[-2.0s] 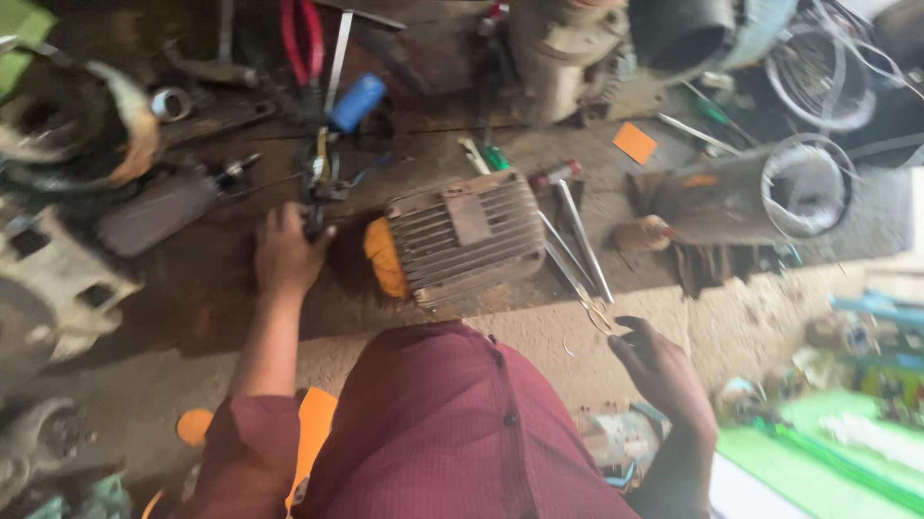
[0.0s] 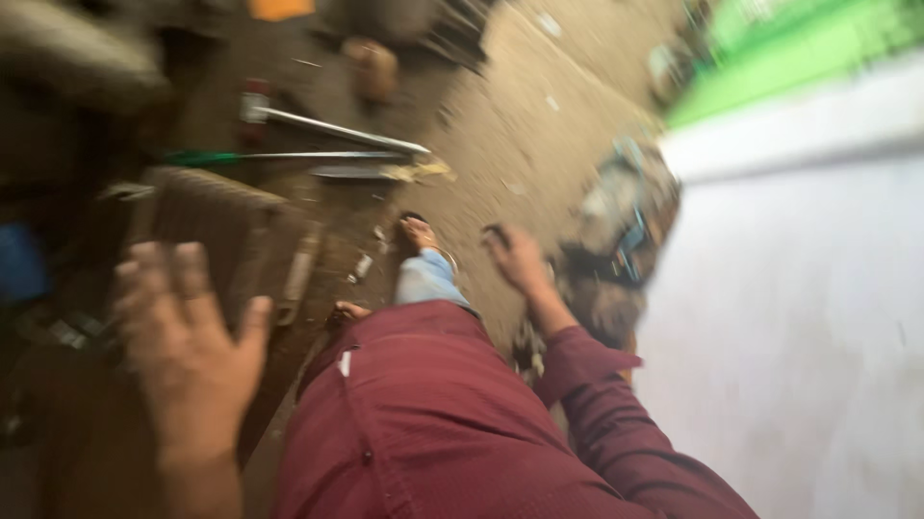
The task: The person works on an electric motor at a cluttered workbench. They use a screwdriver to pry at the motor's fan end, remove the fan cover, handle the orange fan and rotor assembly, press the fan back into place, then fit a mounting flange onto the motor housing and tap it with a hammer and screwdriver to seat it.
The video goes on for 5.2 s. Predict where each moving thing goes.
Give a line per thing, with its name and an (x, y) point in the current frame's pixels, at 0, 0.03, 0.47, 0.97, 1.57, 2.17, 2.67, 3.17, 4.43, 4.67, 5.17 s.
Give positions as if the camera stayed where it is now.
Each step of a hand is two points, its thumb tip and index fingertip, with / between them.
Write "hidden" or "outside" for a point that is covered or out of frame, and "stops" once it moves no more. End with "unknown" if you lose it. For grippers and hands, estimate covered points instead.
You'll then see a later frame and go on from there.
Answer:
long green-handled screwdriver: (282, 156) (282, 156) (282, 156) (282, 156) (282, 156) (282, 156) (282, 156) (274, 85) (326, 351) (331, 403) (316, 390)
left hand: (262, 299)/(180, 238) (261, 301)/(179, 243) (268, 302)/(204, 278) (258, 321)/(209, 321) (281, 365)/(245, 372) (187, 377)/(163, 385) (109, 372)/(85, 370) (154, 438)/(124, 436) (127, 347)/(108, 319) (116, 338)/(121, 291) (125, 331)/(111, 290)
right hand: (473, 223)/(474, 214) (474, 197)/(472, 190) outside outside outside outside (271, 150)/(253, 145) (275, 114)/(274, 104) (305, 414)/(304, 340) (299, 467)/(284, 402) (275, 437)/(271, 380)

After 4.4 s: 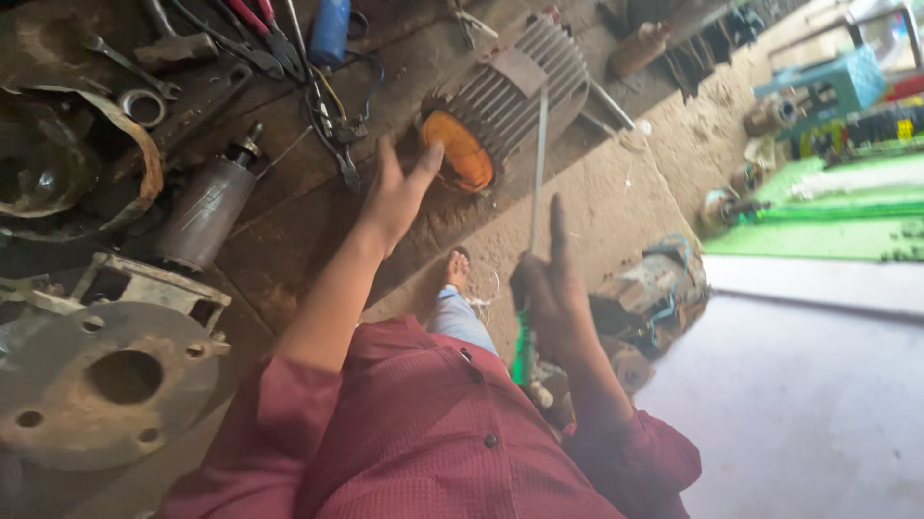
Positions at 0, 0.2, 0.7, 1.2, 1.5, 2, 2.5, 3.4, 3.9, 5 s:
long green-handled screwdriver: (533, 238) (510, 283) (493, 270) (481, 255) (486, 245) (487, 277) (469, 297) (431, 278) (450, 279) (396, 258)
left hand: (445, 138)/(402, 117) (468, 121)/(431, 101) (474, 120)/(432, 95) (473, 122)/(435, 98) (474, 117)/(431, 92) (479, 116)/(437, 91) (479, 114)/(440, 96) (474, 119)/(438, 107) (474, 119)/(441, 105) (479, 121)/(433, 103)
right hand: (531, 266)/(567, 207) (504, 307)/(510, 252) (485, 277)/(496, 233) (469, 255)/(487, 209) (476, 247)/(490, 202) (483, 282)/(495, 241) (470, 287)/(470, 261) (433, 249)/(428, 224) (452, 244)/(447, 222) (411, 205)/(406, 182)

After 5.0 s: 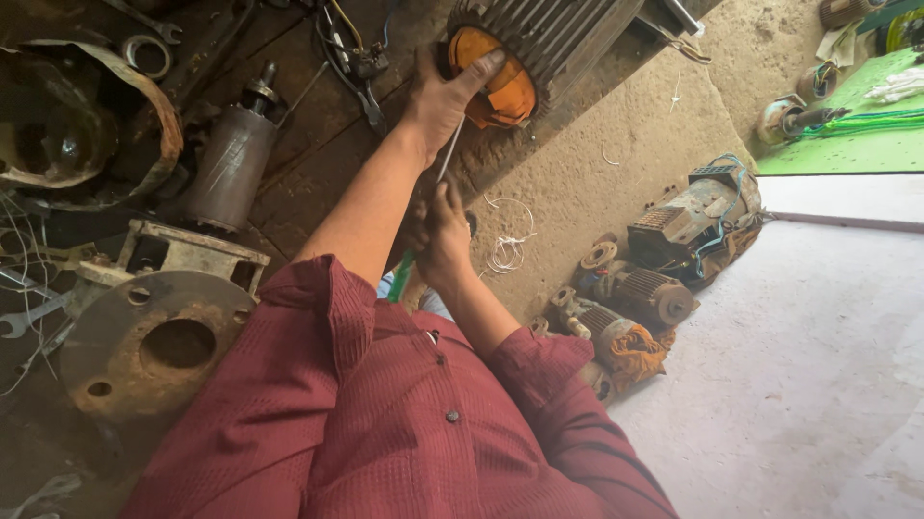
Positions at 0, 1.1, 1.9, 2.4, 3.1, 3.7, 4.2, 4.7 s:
long green-handled screwdriver: (430, 205) hidden (518, 256) (495, 202) (480, 191) (529, 220) (511, 200) (514, 190)
left hand: (520, 34)/(460, 17) (518, 44)/(445, 26) (494, 8)/(468, 23) (495, 15)/(453, 12) (497, 17)/(449, 3) (497, 15)/(449, 15) (500, 16)/(466, 8) (500, 15)/(465, 14)
right hand: (444, 145)/(435, 119) (414, 102)/(404, 91) (522, 273)/(517, 222) (495, 198)/(507, 146) (473, 178)/(498, 120) (529, 206)/(537, 147) (506, 176)/(520, 124) (507, 152)/(520, 103)

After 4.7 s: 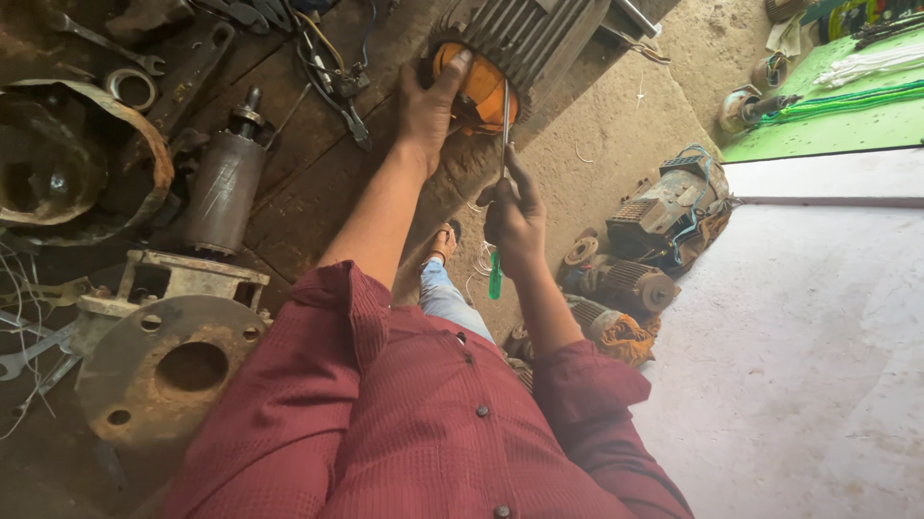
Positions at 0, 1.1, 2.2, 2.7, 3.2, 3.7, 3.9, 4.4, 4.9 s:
long green-handled screwdriver: (502, 190) (645, 107) (606, 2) stops
flanged pump housing with rotor: (188, 320) (188, 320) (183, 315) (246, 348) (328, 325) (379, 262) (385, 246) (382, 252) (402, 242)
left hand: (477, 29)/(442, 29) (529, 64)/(423, 19) (136, 401)/(66, 346) (215, 468)/(175, 400) (274, 422)/(263, 340) (353, 324)/(346, 257) (362, 305)/(350, 241) (336, 308)/(349, 245) (361, 291)/(355, 225)
right hand: (493, 155)/(501, 108) (626, 117)/(618, 89) (214, 328)/(189, 277) (228, 393)/(219, 331) (348, 371)/(331, 298) (406, 281)/(393, 224) (416, 267)/(414, 218) (410, 262)/(404, 203) (419, 247)/(409, 187)

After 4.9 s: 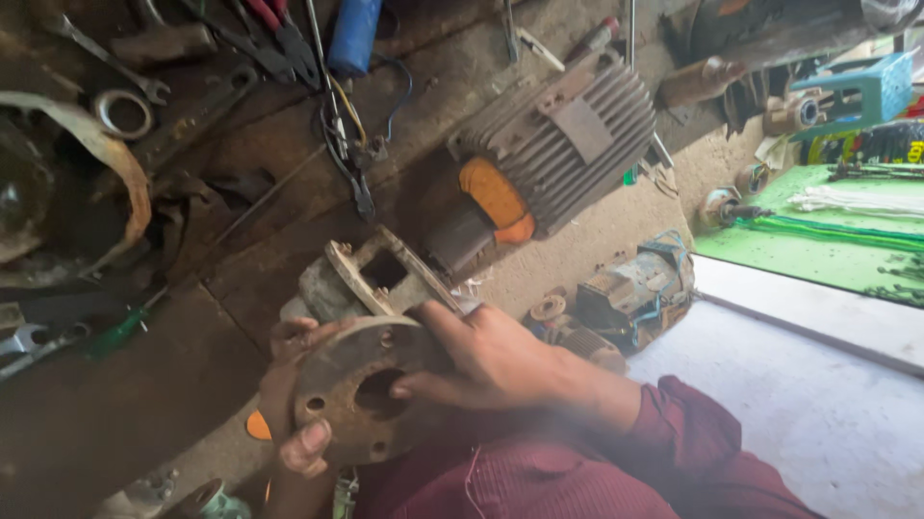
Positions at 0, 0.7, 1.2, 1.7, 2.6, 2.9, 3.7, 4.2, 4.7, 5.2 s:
long green-handled screwdriver: (631, 72) (631, 72) (631, 72) (631, 72) (631, 72) (631, 72) (655, 78) (650, 246) (591, 281) (580, 261)
flanged pump housing with rotor: (378, 332) (410, 272) (470, 237) (437, 241) (481, 246) (480, 243) (461, 245) (465, 247) (450, 241) (450, 245)
finned motor housing with orange end: (563, 147) (563, 147) (563, 147) (578, 130) (589, 125) (585, 123) (588, 136) stops
left hand: (324, 419)/(335, 331) (339, 330)/(359, 253) (401, 287)/(413, 218) (357, 277)/(372, 223) (431, 280)/(425, 212) (436, 280)/(442, 234) (396, 284)/(406, 226) (429, 272)/(405, 239) (396, 262)/(387, 231) (392, 267)/(396, 237)
right hand: (397, 392)/(401, 315) (431, 300)/(433, 240) (611, 193)/(621, 170) (546, 223)/(558, 196) (532, 220)/(548, 149) (537, 211)/(539, 149) (632, 138)/(650, 100) (639, 273)/(617, 268) (582, 287)/(572, 282) (556, 251)/(554, 257)

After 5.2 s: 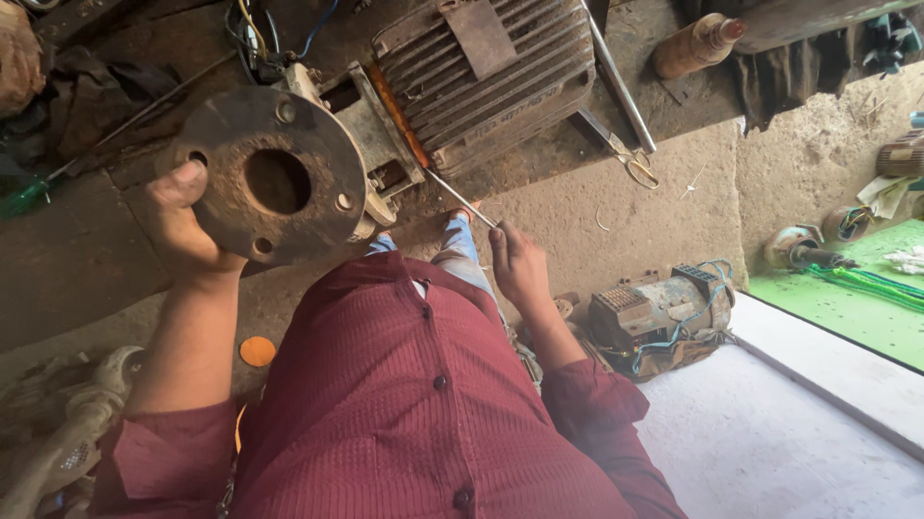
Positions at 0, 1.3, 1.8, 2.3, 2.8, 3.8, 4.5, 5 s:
long green-handled screwdriver: (497, 231) (493, 256) (490, 251) (495, 244) (492, 257) (502, 264) (476, 234) (648, 155)
flanged pump housing with rotor: (296, 164) (306, 170) (313, 171) (322, 177) (328, 176) (329, 178) (323, 178) (331, 167)
left hand: (208, 168)/(237, 143) (216, 174)/(264, 158) (215, 181)/(266, 151) (258, 231)/(283, 162) (243, 208)/(259, 145) (250, 218)/(260, 157) (261, 217)/(291, 151) (239, 186)/(258, 152)
right hand: (485, 219)/(491, 229) (502, 265)/(498, 284) (487, 252)/(492, 267) (494, 249)/(500, 260) (497, 259)/(494, 279) (511, 271)/(513, 293) (488, 248)/(490, 287) (644, 205)/(642, 195)

